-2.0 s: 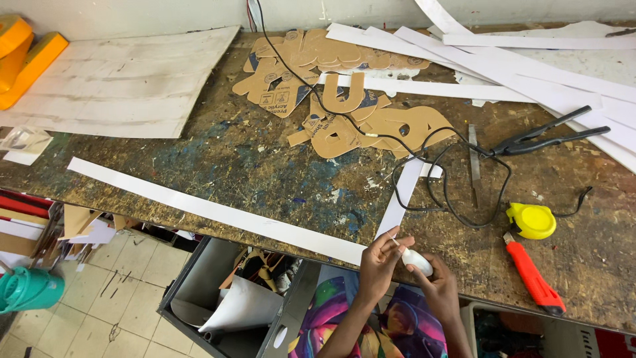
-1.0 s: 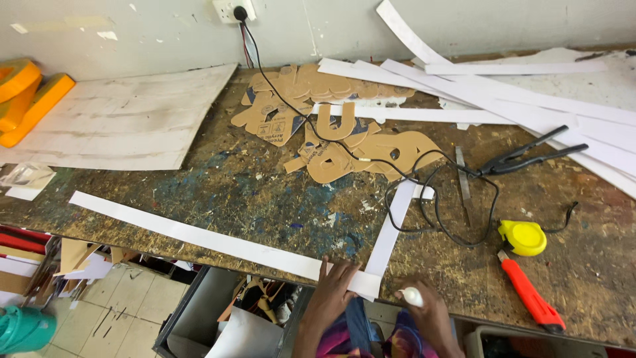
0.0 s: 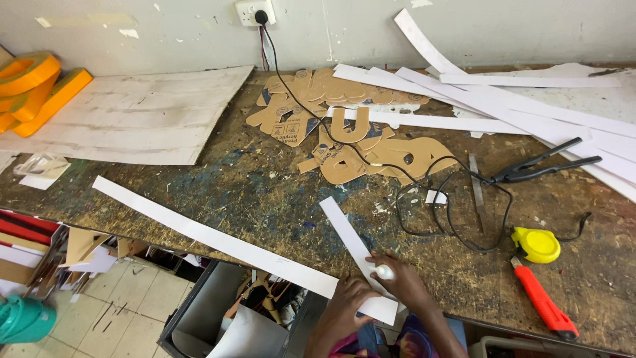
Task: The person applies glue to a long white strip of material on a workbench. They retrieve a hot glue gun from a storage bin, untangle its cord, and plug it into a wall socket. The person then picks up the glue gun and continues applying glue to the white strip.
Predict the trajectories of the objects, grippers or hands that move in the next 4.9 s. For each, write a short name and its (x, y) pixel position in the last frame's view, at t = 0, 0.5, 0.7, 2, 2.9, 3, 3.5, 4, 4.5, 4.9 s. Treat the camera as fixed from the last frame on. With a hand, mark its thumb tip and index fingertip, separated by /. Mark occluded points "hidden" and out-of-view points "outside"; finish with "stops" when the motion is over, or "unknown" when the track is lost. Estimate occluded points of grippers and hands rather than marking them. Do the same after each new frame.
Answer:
long white strip: (241, 250) (232, 239) (234, 234) (235, 305) (274, 222) (284, 214) (295, 217) (273, 187) (291, 216) (266, 215)
short white strip: (353, 244) (345, 226) stops
small white glue bottle: (384, 272) (366, 227) (365, 226) (368, 204) (367, 214) (375, 215) (386, 192) (387, 194) (369, 215) (359, 229)
left hand: (376, 324)/(383, 299) (371, 304)/(366, 276) (369, 290)/(363, 273) (379, 281)/(373, 287) (410, 261)/(429, 251) (433, 268)/(452, 260) (297, 226)/(302, 226) (261, 172)/(270, 181) (255, 188)/(265, 201) (228, 188)/(235, 199)
right hand: (370, 278)/(366, 262) (350, 243)/(348, 220) (350, 239)/(345, 218) (359, 210)/(362, 204) (360, 203)/(362, 229) (371, 196)/(363, 223) (378, 193)/(368, 195) (379, 198)/(373, 198) (362, 211)/(357, 226) (355, 236)/(336, 236)

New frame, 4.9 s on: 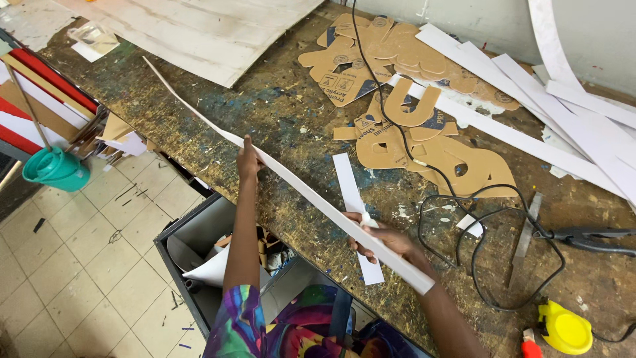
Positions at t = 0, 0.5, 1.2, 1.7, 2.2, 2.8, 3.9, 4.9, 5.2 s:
long white strip: (278, 170) (267, 170) (250, 169) (258, 175) (251, 171) (259, 168) (246, 177) (236, 187) (240, 184)
short white strip: (356, 214) (356, 214) (356, 214) (356, 214) (370, 210) (380, 210) (378, 213) (379, 209) (379, 208)
small white glue bottle: (369, 224) (368, 218) (371, 199) (405, 146) (386, 226) (387, 228) (388, 237) stops
bunch of brown cut-out letters: (429, 159) (429, 159) (429, 159) (431, 149) (436, 145) stops
left hand: (247, 128)/(253, 141) (370, 289)/(383, 267) (361, 263)/(370, 261) (361, 266)/(369, 257) (366, 268)/(365, 263) (380, 273)/(380, 270) (380, 277)/(378, 277) (375, 281)/(369, 274) (371, 278)/(372, 273)
right hand: (360, 230)/(341, 220) (353, 231)/(357, 223) (364, 201)/(358, 185) (383, 153)/(406, 128) (374, 237)/(369, 214) (379, 237)/(383, 227) (373, 249)/(381, 241) (384, 249)/(380, 241) (382, 245)/(383, 242)

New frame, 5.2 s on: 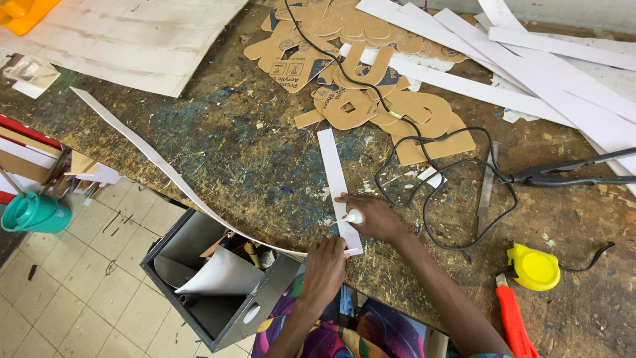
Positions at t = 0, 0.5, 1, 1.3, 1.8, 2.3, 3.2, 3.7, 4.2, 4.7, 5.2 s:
long white strip: (193, 196) (193, 192) (193, 191) (193, 192) (191, 193) (191, 193) (191, 193) (192, 194) (195, 199) (206, 198) (213, 192)
small white glue bottle: (355, 216) (355, 215) (355, 216) (355, 215) (355, 215) (355, 216) (355, 215) (354, 216) (355, 217) (366, 204) (369, 199)
right hand: (349, 226)/(349, 223) (348, 225)/(344, 216) (350, 225)/(347, 220) (351, 225)/(349, 222) (353, 226)/(349, 222) (350, 224)/(348, 222) (353, 224)/(344, 216) (353, 224)/(349, 223) (351, 224)/(346, 221) (357, 219)/(355, 203) (362, 207)/(359, 198)

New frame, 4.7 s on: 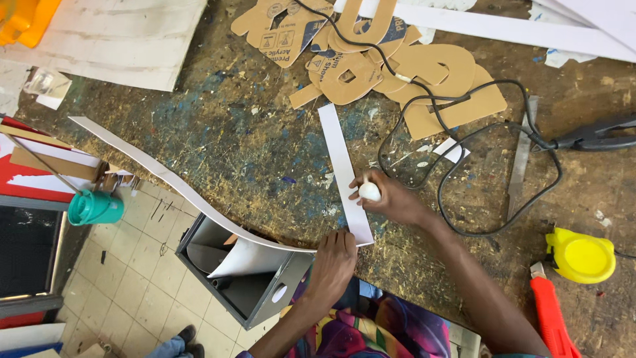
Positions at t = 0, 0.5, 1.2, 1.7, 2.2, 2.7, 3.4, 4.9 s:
long white strip: (199, 203) (205, 195) (201, 192) (201, 196) (204, 192) (207, 191) (209, 195) (215, 191)
small white glue bottle: (369, 191) (371, 185) (379, 203) (374, 208) (370, 209) (367, 204) (375, 203) (369, 206)
right hand: (359, 209)/(357, 191) (363, 196)/(361, 185) (367, 212)/(364, 211) (361, 217)/(358, 217) (358, 219)/(355, 217) (353, 214)/(351, 213) (361, 213)/(360, 212) (355, 216)/(354, 213)

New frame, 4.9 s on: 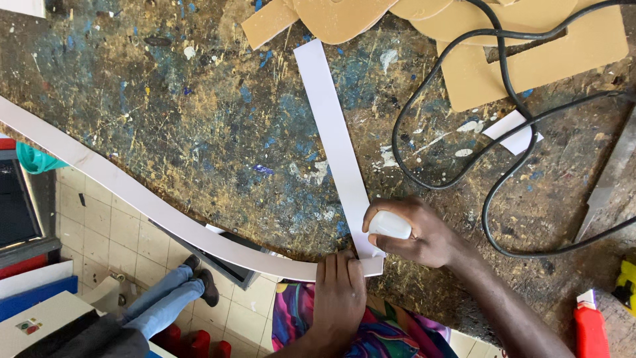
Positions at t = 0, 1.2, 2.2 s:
long white strip: (159, 212) (156, 207) (130, 236)
small white glue bottle: (390, 226) (400, 216) (386, 208)
left hand: (356, 266)/(357, 274) (357, 266)/(357, 273) (359, 258)/(356, 252)
right hand: (370, 243)/(369, 237) (383, 237)/(377, 226) (383, 225)/(396, 191)

